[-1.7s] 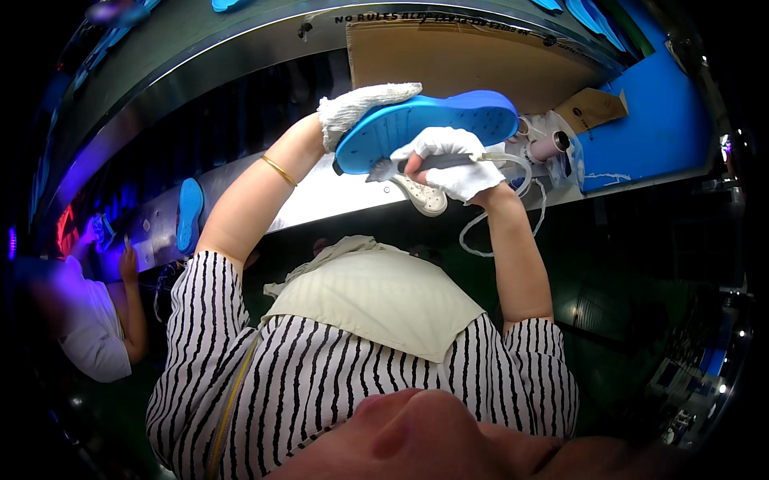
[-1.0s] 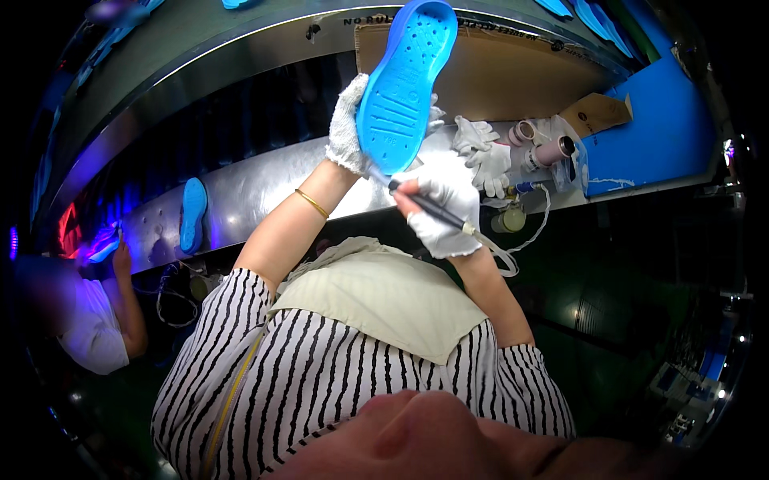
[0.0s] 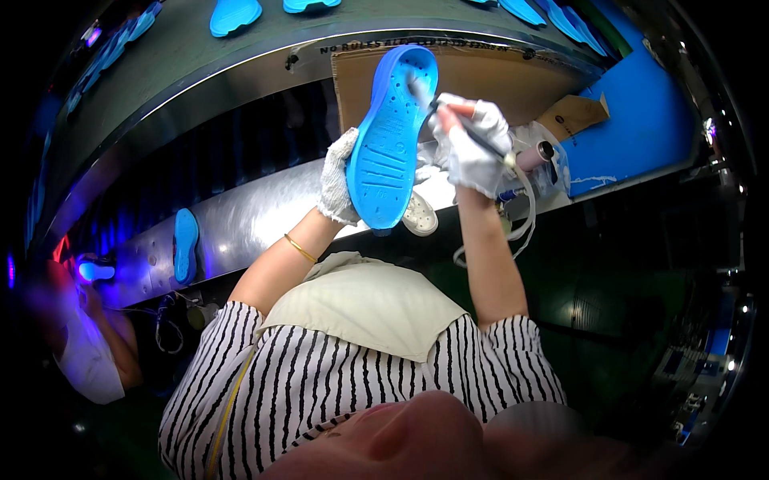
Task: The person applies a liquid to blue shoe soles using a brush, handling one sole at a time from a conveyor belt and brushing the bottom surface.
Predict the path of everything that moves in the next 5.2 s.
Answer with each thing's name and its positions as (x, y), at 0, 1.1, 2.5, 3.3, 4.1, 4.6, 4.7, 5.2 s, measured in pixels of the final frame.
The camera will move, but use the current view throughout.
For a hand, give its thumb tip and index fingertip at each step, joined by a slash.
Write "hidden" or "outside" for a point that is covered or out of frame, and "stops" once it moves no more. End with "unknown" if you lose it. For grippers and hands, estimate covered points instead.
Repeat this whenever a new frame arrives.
blue shoe sole: (390, 138) (394, 143) (388, 140) (392, 149) (415, 38) outside stops
blue shoe sole: (312, 4) (312, 4) (312, 4) (312, 4) (312, 4) outside outside (293, 183)
black-handled brush with hose: (460, 121) (455, 164) (459, 181) (440, 195) (539, 164) (494, 177) (482, 171) (456, 173)
left hand: (349, 130)/(396, 130) (336, 119)/(404, 128) (333, 129)/(399, 131) (333, 115)/(408, 130) outside/(426, 23) outside outside (230, 55)/(247, 108)
right hand: (433, 114)/(441, 108) (449, 168)/(450, 156) (442, 175)/(448, 169) (422, 197)/(426, 191) (536, 167)/(546, 160) (485, 182)/(502, 169) (473, 174)/(488, 160) (443, 173)/(459, 157)

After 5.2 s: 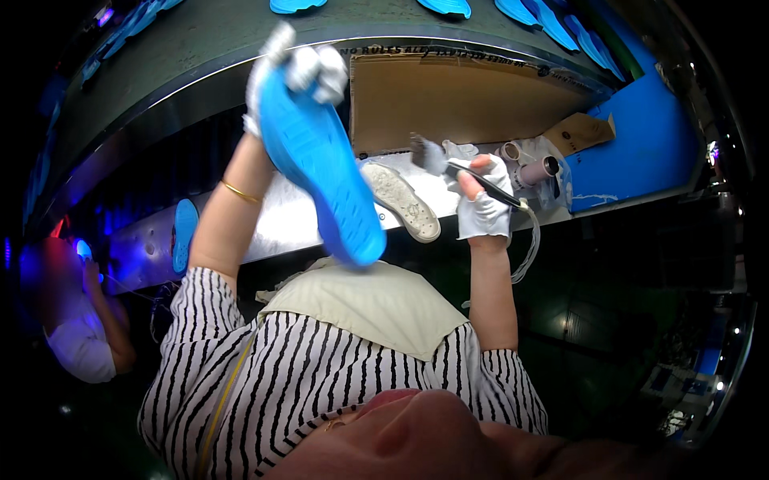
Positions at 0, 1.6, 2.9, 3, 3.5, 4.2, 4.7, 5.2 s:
blue shoe sole: (322, 166) (364, 185) (336, 104) (338, 104) (372, 121) (351, 131) (349, 171) (371, 176)
black-handled brush with hose: (471, 178) (399, 225) (400, 201) (395, 202) (390, 195) (408, 185) (428, 160) (408, 176)
left hand: (273, 38)/(284, 90) (319, 155)/(368, 157) (257, 128)/(367, 82) (260, 120)/(370, 79) (354, 95)/(379, 102) (360, 84)/(375, 97) (324, 142)/(367, 145) (335, 133)/(380, 137)
right hand: (459, 177)/(475, 163) (381, 223)/(389, 214) (380, 208)/(384, 198) (379, 217)/(380, 207) (380, 213)/(378, 203) (394, 202)/(397, 196) (412, 156)/(428, 150) (393, 171)/(400, 160)

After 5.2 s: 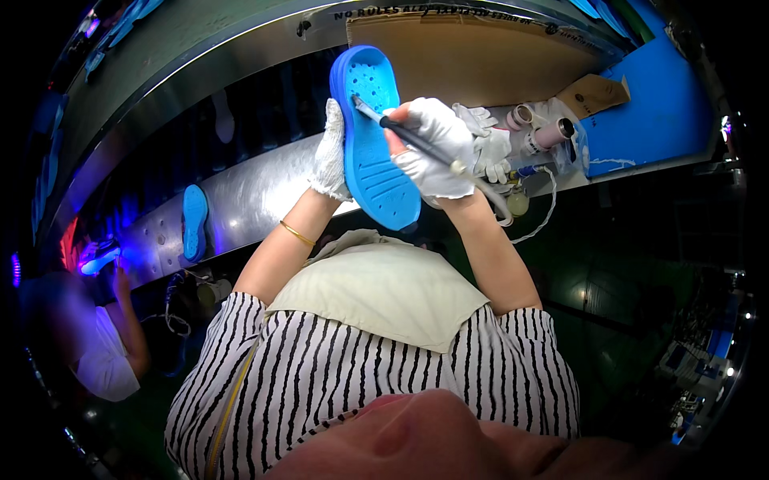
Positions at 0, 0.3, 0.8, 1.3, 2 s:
blue shoe sole: (373, 142) (360, 124) (362, 92) (343, 63) (344, 62)
black-handled brush with hose: (408, 137) (398, 158) (428, 124) (386, 163) (403, 184)
left hand: (327, 99)/(378, 100) (312, 93)/(373, 84) (289, 93)/(378, 76) (280, 78)/(358, 55) (284, 56)/(370, 49)
right hand: (393, 132)/(398, 119) (385, 156)/(388, 144) (404, 129)/(408, 115) (366, 170)/(370, 156) (392, 196)/(391, 186)

